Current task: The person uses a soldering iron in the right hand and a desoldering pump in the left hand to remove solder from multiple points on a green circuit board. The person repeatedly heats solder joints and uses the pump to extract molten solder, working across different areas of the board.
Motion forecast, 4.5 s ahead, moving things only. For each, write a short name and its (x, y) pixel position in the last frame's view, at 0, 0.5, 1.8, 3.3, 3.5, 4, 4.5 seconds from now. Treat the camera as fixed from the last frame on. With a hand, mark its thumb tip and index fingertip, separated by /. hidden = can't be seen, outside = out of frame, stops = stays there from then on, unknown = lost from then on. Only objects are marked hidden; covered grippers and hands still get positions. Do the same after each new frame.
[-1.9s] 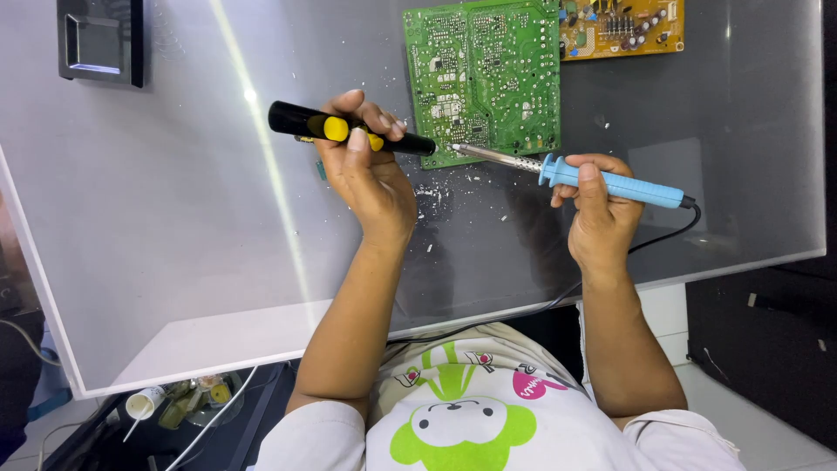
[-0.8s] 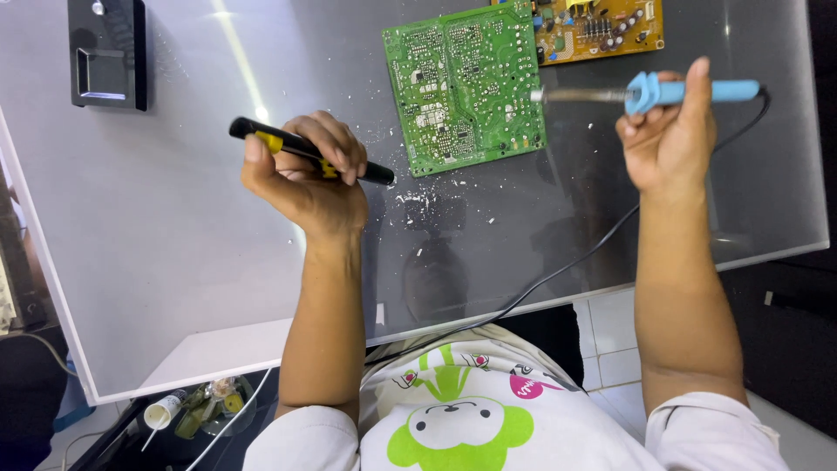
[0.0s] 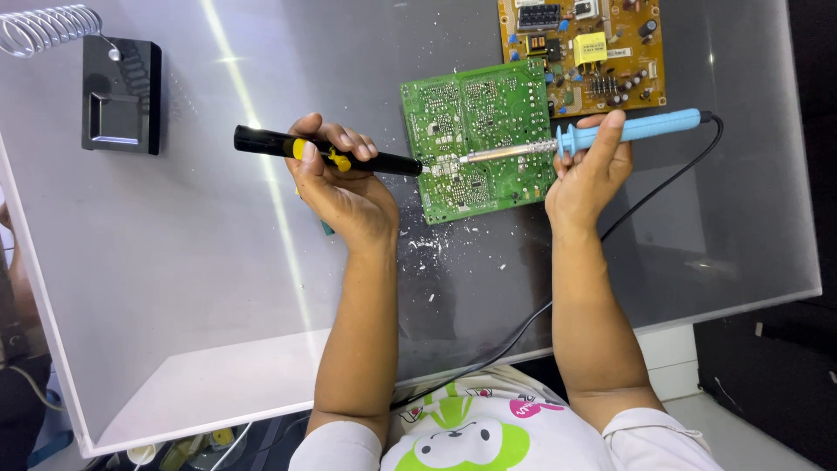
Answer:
blue soldering iron: (583, 137) (580, 139) (575, 135) (570, 136) (570, 136) (570, 141) (565, 148)
black and yellow desoldering pump: (330, 152) (333, 138) (356, 136) (358, 143) (360, 144) (339, 142) (348, 129)
left hand: (307, 147)/(310, 125) (319, 134)/(322, 108) (353, 135)/(353, 106) (372, 143)/(364, 114) (374, 143)/(366, 114) (361, 138)/(342, 109) (377, 134)/(348, 93)
right hand: (622, 120)/(580, 126) (617, 123)/(578, 131) (598, 110)/(574, 123) (603, 115)/(570, 126) (599, 116)/(569, 128) (581, 117)/(562, 132) (560, 130)/(549, 141)

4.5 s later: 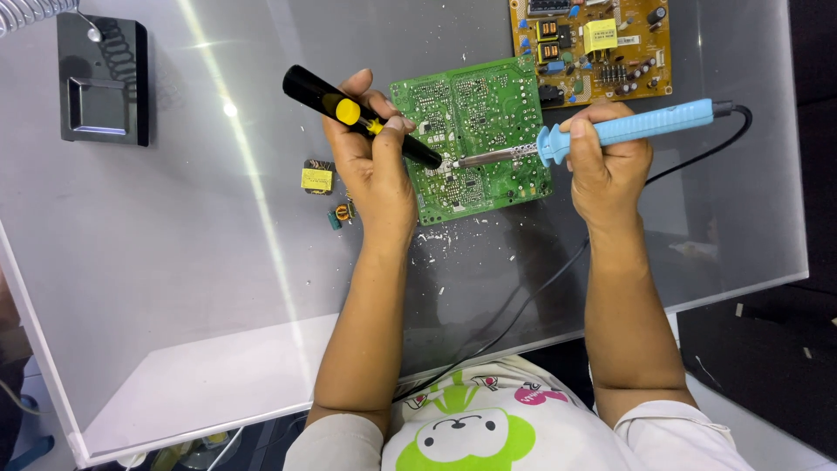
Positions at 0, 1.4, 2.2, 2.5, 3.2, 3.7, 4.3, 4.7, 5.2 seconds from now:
blue soldering iron: (583, 137) (608, 174) (558, 239) (559, 243) (549, 244) (552, 233) (573, 194) stops
black and yellow desoldering pump: (364, 119) (405, 115) (298, 156) (333, 146) (359, 150) (365, 152) (366, 142) (371, 130) (376, 128)
left hand: (394, 124)/(364, 80) (439, 123)/(418, 84) (259, 141)/(252, 104) (304, 134)/(321, 106) (369, 136)/(364, 109) (387, 135)/(374, 106) (400, 127)/(370, 95) (405, 130)/(372, 86) (412, 128)/(380, 85)
right hand: (580, 119)/(567, 130) (643, 167)/(611, 168) (557, 240)/(560, 223) (557, 246)/(560, 228) (548, 250)/(552, 232) (547, 221)/(547, 216) (555, 172)/(554, 183) (553, 169)/(551, 176) (556, 179)/(557, 183)

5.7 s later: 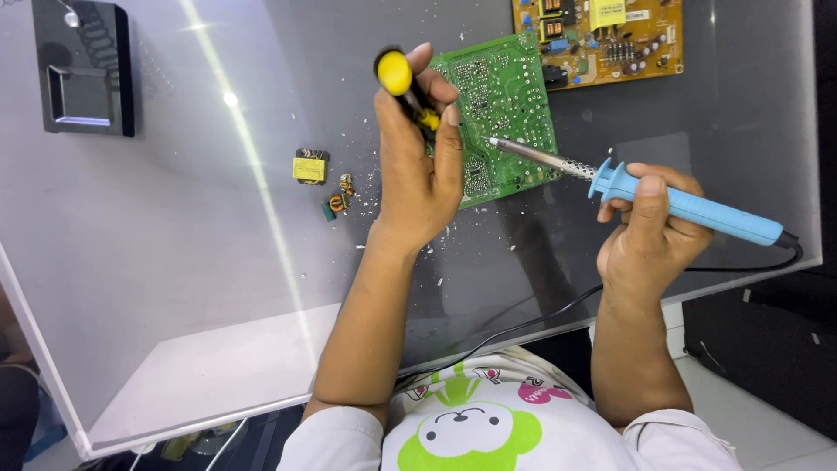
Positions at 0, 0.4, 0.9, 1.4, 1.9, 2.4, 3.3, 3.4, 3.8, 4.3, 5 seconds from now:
blue soldering iron: (634, 188) (575, 217) (585, 217) (593, 187) (583, 193) (582, 192) (581, 188) (578, 190) (570, 192) (597, 182) (581, 199)
black and yellow desoldering pump: (413, 101) (309, 151) (289, 143) (328, 97) (344, 95) (348, 96) (360, 99) (359, 100) (361, 99) (390, 99) (293, 143)
left hand: (447, 112)/(425, 58) (198, 161)/(333, 172) (239, 124)/(230, 75) (352, 89)/(296, 45) (373, 88)/(303, 37) (378, 90)/(312, 35) (392, 94)/(327, 43) (389, 93)/(324, 43) (390, 92)/(327, 41) (425, 101)/(385, 47) (259, 122)/(286, 107)
right hand: (651, 177)/(637, 174) (586, 211)/(577, 203) (602, 218)/(594, 203) (627, 179)/(599, 181) (613, 183)/(589, 185) (605, 183)/(588, 182) (592, 186)/(586, 177) (585, 191)/(583, 183) (576, 198)/(573, 188) (625, 180)/(610, 175) (606, 198)/(591, 190)

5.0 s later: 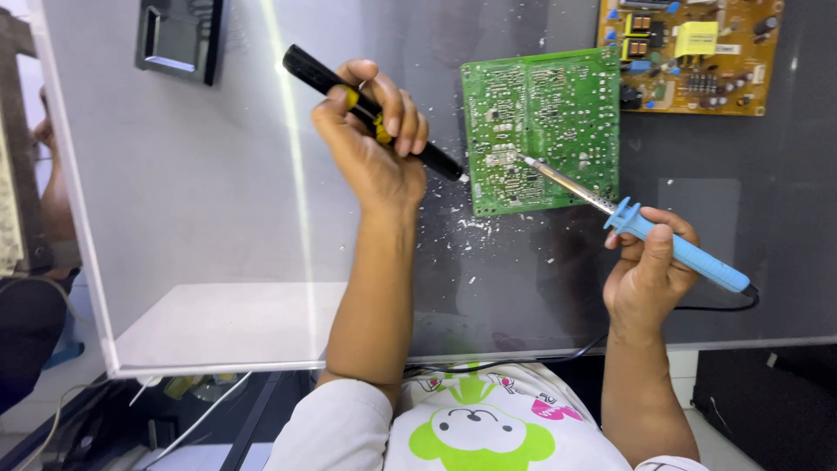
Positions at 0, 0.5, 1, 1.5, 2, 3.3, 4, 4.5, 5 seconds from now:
blue soldering iron: (636, 224) (632, 226) (631, 222) (633, 210) (659, 213) (641, 225) (640, 221) (654, 206) (653, 209)
black and yellow desoldering pump: (374, 114) (392, 105) (431, 98) (454, 99) (512, 98) (387, 111) (405, 92) (452, 66) (461, 79)
left hand: (347, 88)/(376, 78) (372, 92)/(402, 77) (439, 92)/(448, 67) (474, 98)/(476, 69) (540, 116)/(536, 57) (352, 93)/(382, 74) (425, 86)/(393, 51) (479, 75)/(438, 16) (492, 84)/(447, 29)
right hand: (664, 227)/(647, 217) (659, 229)/(645, 219) (654, 225)/(641, 215) (659, 205)/(639, 200) (698, 212)/(670, 210) (670, 222)/(650, 218) (666, 217)/(651, 214) (665, 203)/(659, 194) (658, 208)/(656, 199)

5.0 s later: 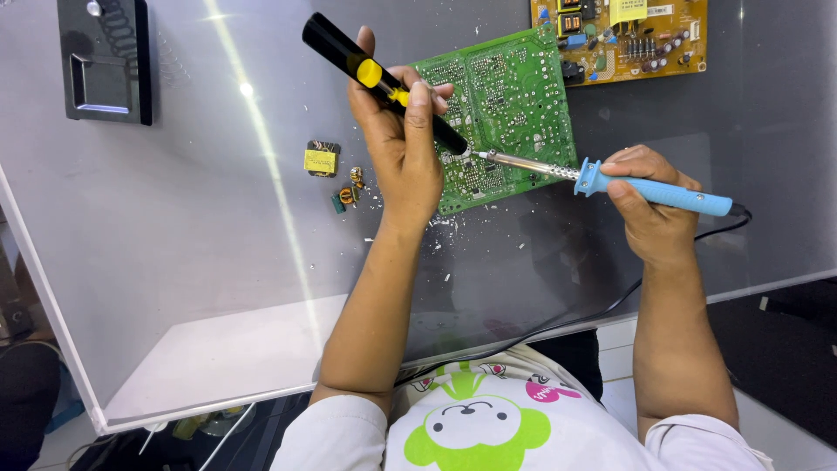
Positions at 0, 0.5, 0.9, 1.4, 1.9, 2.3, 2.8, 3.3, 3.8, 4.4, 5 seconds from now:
blue soldering iron: (605, 182) (622, 183) (617, 195) (601, 198) (601, 199) (600, 200) (598, 200) (599, 200) (595, 200) (587, 207) (577, 217)
black and yellow desoldering pump: (386, 86) (414, 94) (349, 106) (291, 134) (317, 128) (323, 125) (323, 119) (380, 121) (378, 122) (386, 126) (362, 118)
left hand: (416, 87)/(363, 39) (447, 103)/(405, 49) (338, 127)/(382, 100) (245, 117)/(297, 115) (272, 112)/(316, 111) (270, 108)/(313, 100) (281, 96)/(323, 89) (366, 73)/(396, 69) (365, 73)/(396, 68) (387, 78)/(399, 109) (368, 75)/(381, 66)
right hand: (609, 180)/(607, 171) (645, 181)/(631, 175) (646, 190)/(626, 188) (624, 192)/(610, 187) (621, 194)/(609, 187) (617, 195)/(605, 190) (612, 195)/(603, 190) (614, 197)/(606, 189) (611, 197)/(602, 189) (588, 200)/(584, 194) (571, 216)/(574, 211)

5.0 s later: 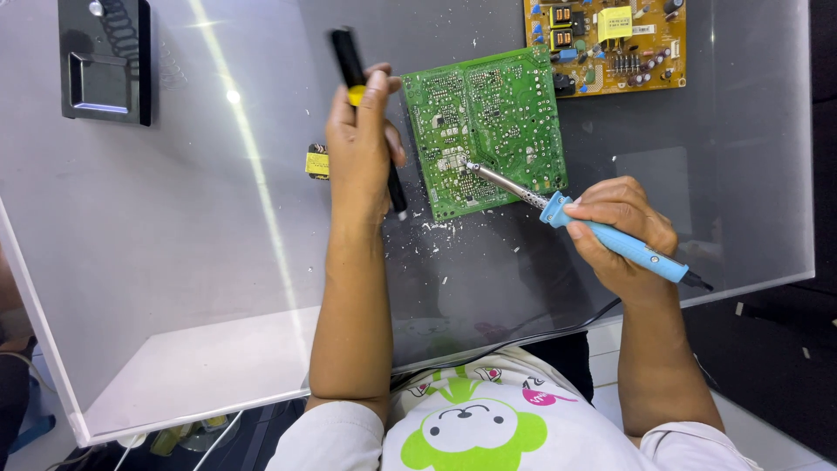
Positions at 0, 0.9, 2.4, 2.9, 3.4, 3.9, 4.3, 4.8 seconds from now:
blue soldering iron: (575, 220) (540, 246) (612, 164) (599, 169) (579, 133) (567, 116) stops
black and yellow desoldering pump: (369, 122) (374, 105) (309, 133) (310, 117) (316, 113) (321, 110) stops
green circuit board: (484, 132) (484, 132) (484, 132) (472, 123) stops
left hand: (377, 81)/(388, 73) (403, 101)/(380, 58) (267, 118)/(295, 121) (300, 101)/(311, 96) (319, 96)/(322, 87) (326, 94)/(327, 87) stops
right hand: (570, 219)/(572, 213) (535, 258)/(541, 250) (667, 167)/(627, 156) (620, 177)/(615, 161) (620, 99)/(584, 125) (601, 81)/(568, 109) stops

